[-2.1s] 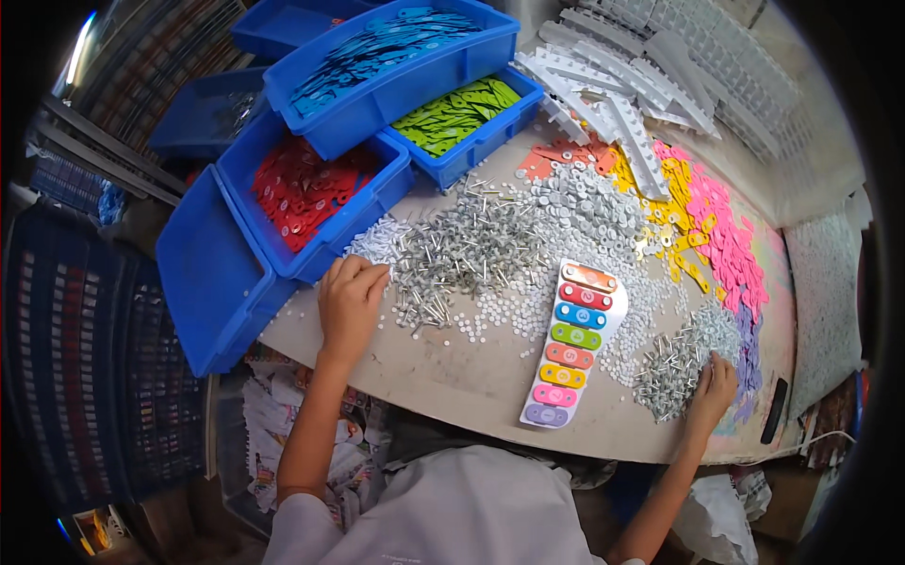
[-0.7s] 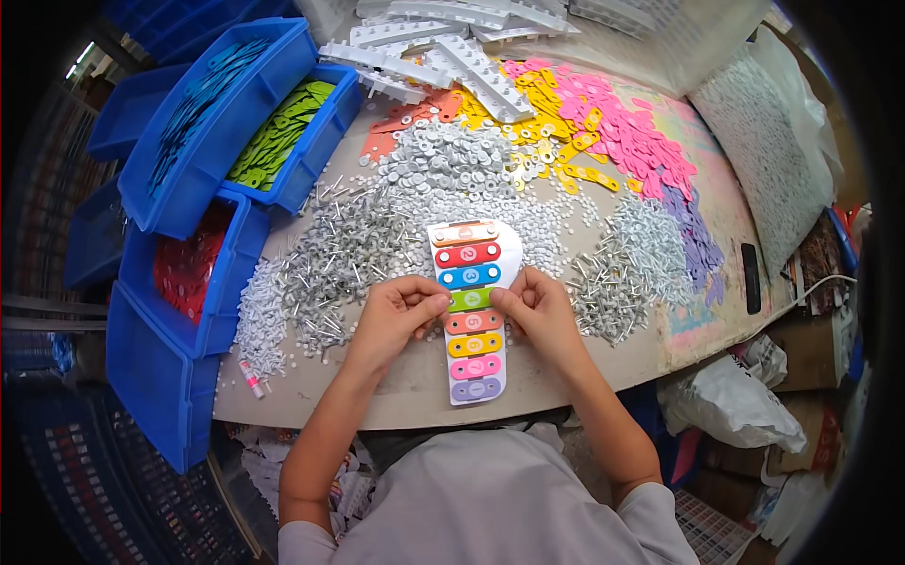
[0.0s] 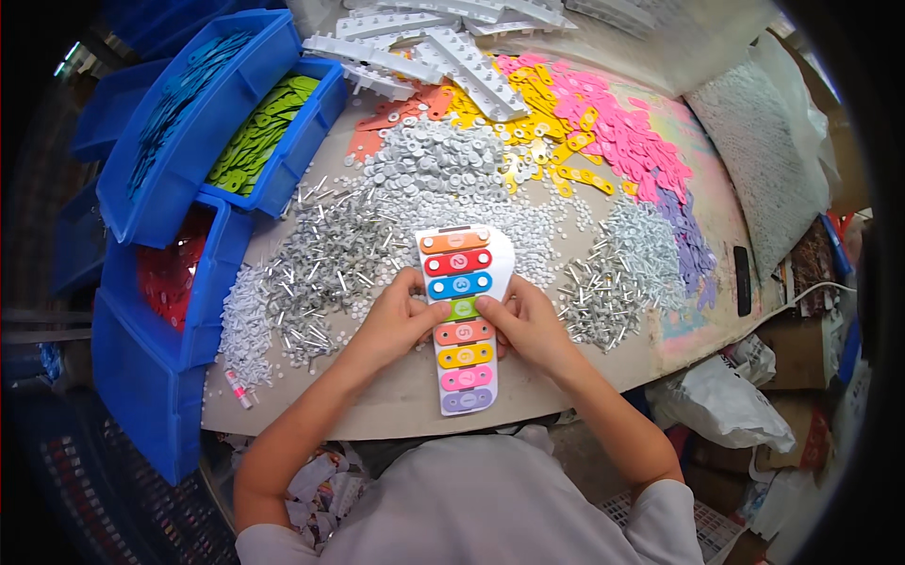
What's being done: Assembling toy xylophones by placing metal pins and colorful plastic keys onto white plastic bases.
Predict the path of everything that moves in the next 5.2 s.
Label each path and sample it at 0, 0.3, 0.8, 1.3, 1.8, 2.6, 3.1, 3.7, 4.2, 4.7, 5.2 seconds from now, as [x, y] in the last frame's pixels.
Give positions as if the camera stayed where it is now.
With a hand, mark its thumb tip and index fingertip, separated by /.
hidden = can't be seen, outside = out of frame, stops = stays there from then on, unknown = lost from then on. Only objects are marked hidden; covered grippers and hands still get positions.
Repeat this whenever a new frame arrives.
left hand: [448, 306]/[437, 293] [438, 306]/[427, 284] [311, 354]/[313, 349] [260, 319]/[256, 315] [314, 340]/[309, 325] [435, 332]/[436, 327] [461, 329]/[448, 293] [368, 346]/[350, 316] [340, 351]/[349, 349] [356, 351]/[365, 351] [385, 355]/[391, 350]
right hand: [477, 298]/[483, 301] [480, 297]/[484, 303] [649, 272]/[651, 256] [663, 266]/[666, 261] [506, 311]/[510, 307] [482, 329]/[492, 323] [476, 325]/[489, 343] [492, 314]/[493, 327] [630, 313]/[636, 313] [653, 312]/[663, 299] [660, 304]/[663, 298]

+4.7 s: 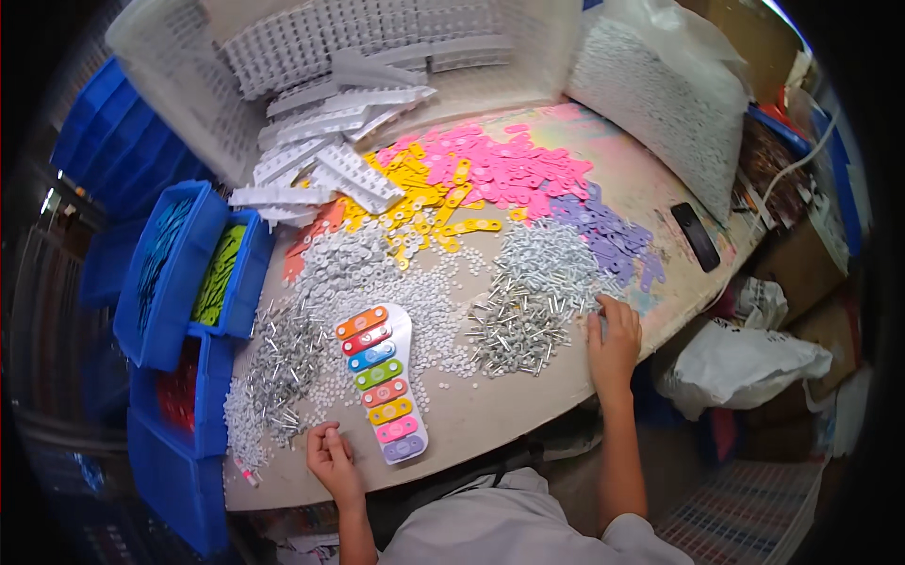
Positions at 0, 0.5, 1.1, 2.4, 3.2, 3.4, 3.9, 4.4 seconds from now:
left hand: [325, 430]/[333, 429] [347, 428]/[353, 424] [263, 446]/[256, 443] [387, 426]/[388, 419] [390, 416]/[376, 395] [388, 413]/[375, 394] [346, 438]/[352, 433] [274, 450]/[272, 447]
right hand: [594, 316]/[599, 299] [604, 305]/[607, 297] [619, 304]/[618, 293] [420, 408]/[427, 405] [410, 409]/[421, 402] [406, 407]/[418, 399] [584, 303]/[587, 294] [607, 298]/[612, 290]

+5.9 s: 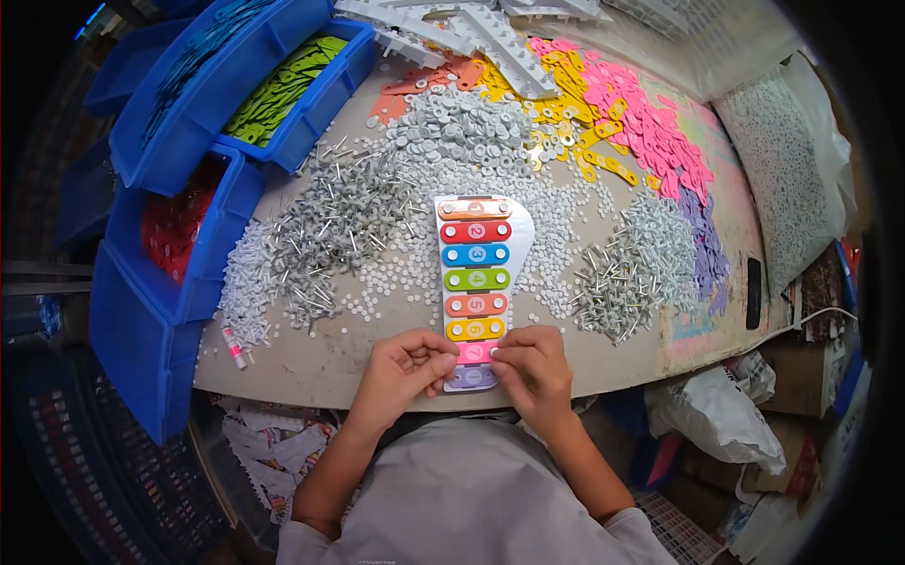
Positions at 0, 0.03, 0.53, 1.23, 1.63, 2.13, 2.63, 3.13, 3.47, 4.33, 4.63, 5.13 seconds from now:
toy xylophone with colorful keys: [477, 292] [477, 292] [476, 292] [475, 292] [479, 291] [479, 291] [479, 291] [479, 291] [478, 291] [453, 301] [262, 443] [276, 459]
left hand: [449, 358]/[454, 352] [450, 359]/[454, 352] [454, 356]/[436, 313] [450, 350]/[444, 313] [395, 340]/[398, 327] [265, 337]/[261, 330] [256, 335]/[252, 333] [451, 394]/[456, 384] [456, 382]/[435, 332] [482, 422]/[430, 326] [306, 444]/[308, 399] [293, 444]/[291, 450]
right hand: [495, 360]/[503, 353] [496, 361]/[505, 354] [487, 357]/[503, 349] [484, 354]/[490, 361] [685, 303]/[686, 307] [687, 307]/[682, 314] [507, 380]/[508, 383] [494, 372]/[512, 360] [491, 374]/[507, 356] [485, 407]/[499, 402] [453, 396]/[437, 377] [474, 322]/[471, 309]

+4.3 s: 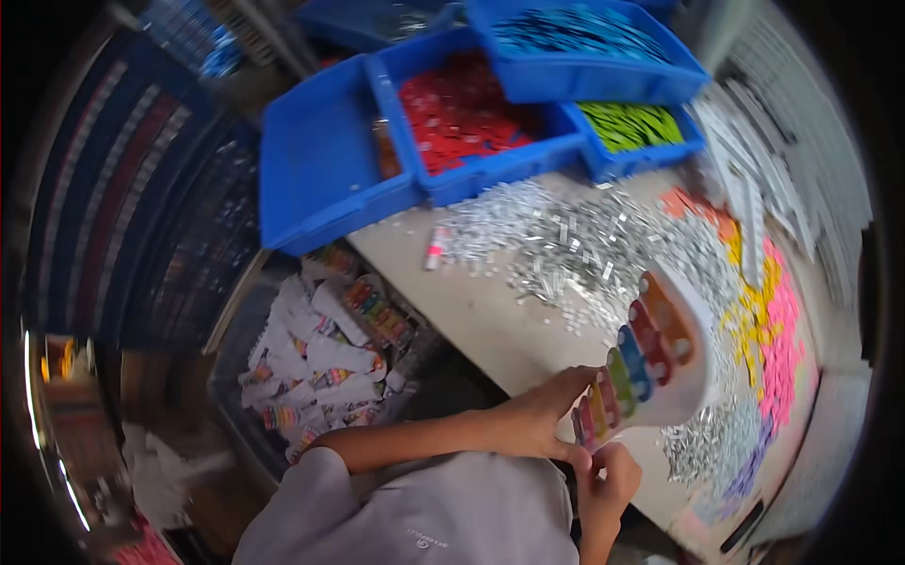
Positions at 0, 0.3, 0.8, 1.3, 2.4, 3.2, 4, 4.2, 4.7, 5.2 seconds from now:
toy xylophone with colorful keys: [643, 364] [383, 338] [305, 345] [306, 290] hidden hidden hidden hidden hidden hidden
white plastic xylophone base: [749, 219] [749, 219] [749, 219] [749, 219] [749, 219] [751, 228] [676, 331] [629, 351] [630, 374] [638, 378]
left hand: [585, 460]/[606, 368] [426, 372]/[450, 339] [329, 348]/[320, 350] [334, 300]/[314, 296] [404, 328]/[401, 324] [553, 380]/[559, 378] [589, 375]/[594, 315] [589, 384]/[602, 322] [580, 391]/[616, 347] [600, 291]/[613, 286]
right hand: [575, 453]/[593, 455] [578, 427]/[591, 405] [609, 389]/[613, 378] [605, 390]/[605, 388] [579, 392]/[582, 389] [741, 260]/[754, 253] [644, 392]/[661, 353] [597, 412]/[610, 380] [687, 422]/[694, 419] [687, 415]/[692, 415]

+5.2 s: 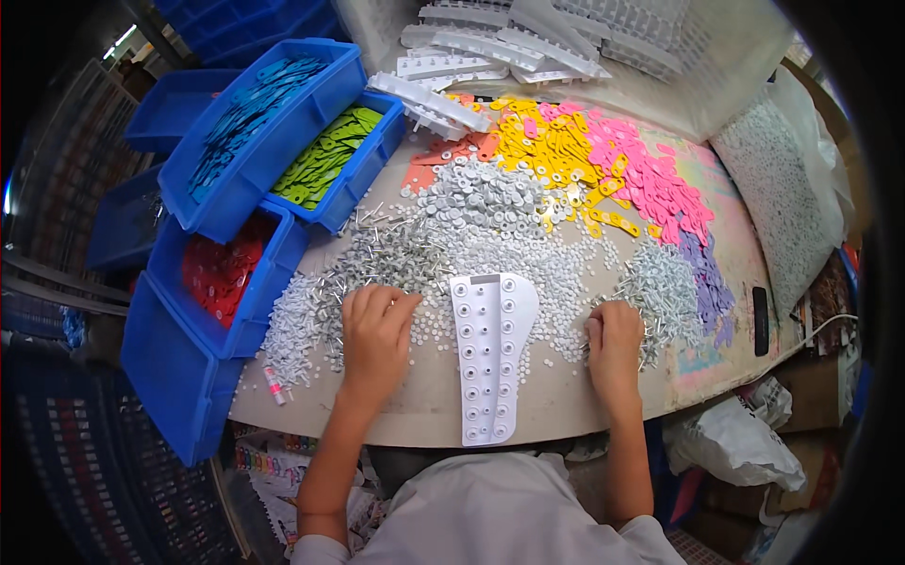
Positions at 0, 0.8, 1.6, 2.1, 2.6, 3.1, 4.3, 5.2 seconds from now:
left hand: [406, 312]/[413, 300] [398, 299]/[400, 291] [464, 308]/[462, 297] [489, 313]/[487, 303] [384, 291]/[375, 291] [391, 309]/[383, 307] [411, 330]/[410, 323] [473, 345]/[469, 338]
right hand: [596, 321]/[599, 317] [495, 300]/[490, 277] [593, 301]/[599, 281] [597, 307]/[599, 301] [578, 315]/[570, 299] [504, 328]/[501, 317] [581, 318]/[586, 300] [596, 322]/[600, 314]

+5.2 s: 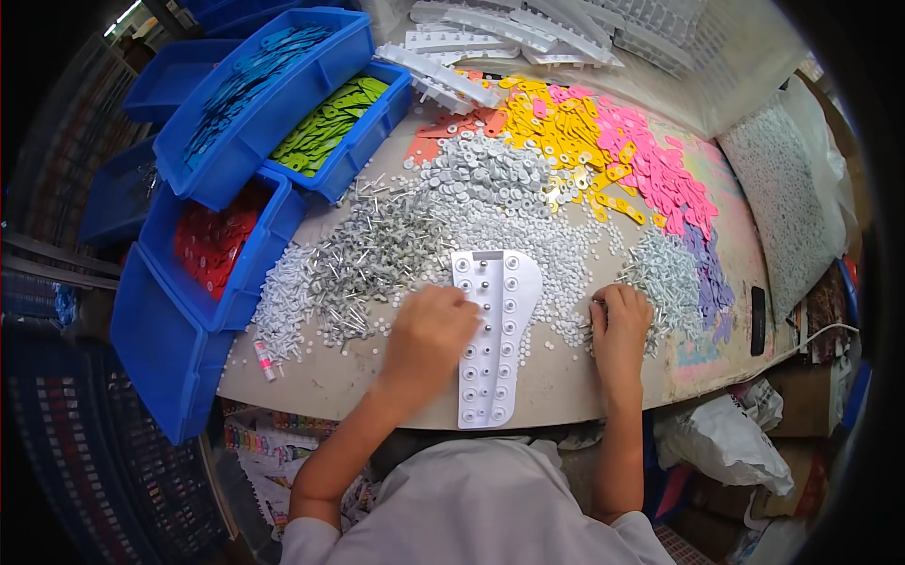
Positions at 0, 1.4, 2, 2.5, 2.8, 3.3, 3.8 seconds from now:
left hand: [473, 323]/[470, 315] [462, 363]/[463, 353] [490, 374]/[487, 370] [382, 297]/[377, 293] [382, 302]/[378, 296] [456, 389]/[452, 380] [469, 401]/[461, 393]
right hand: [598, 309]/[602, 300] [555, 332]/[554, 306] [598, 313]/[602, 308] [620, 311]/[616, 305] [542, 361]/[532, 347] [500, 405]/[483, 375] [515, 394]/[504, 362]

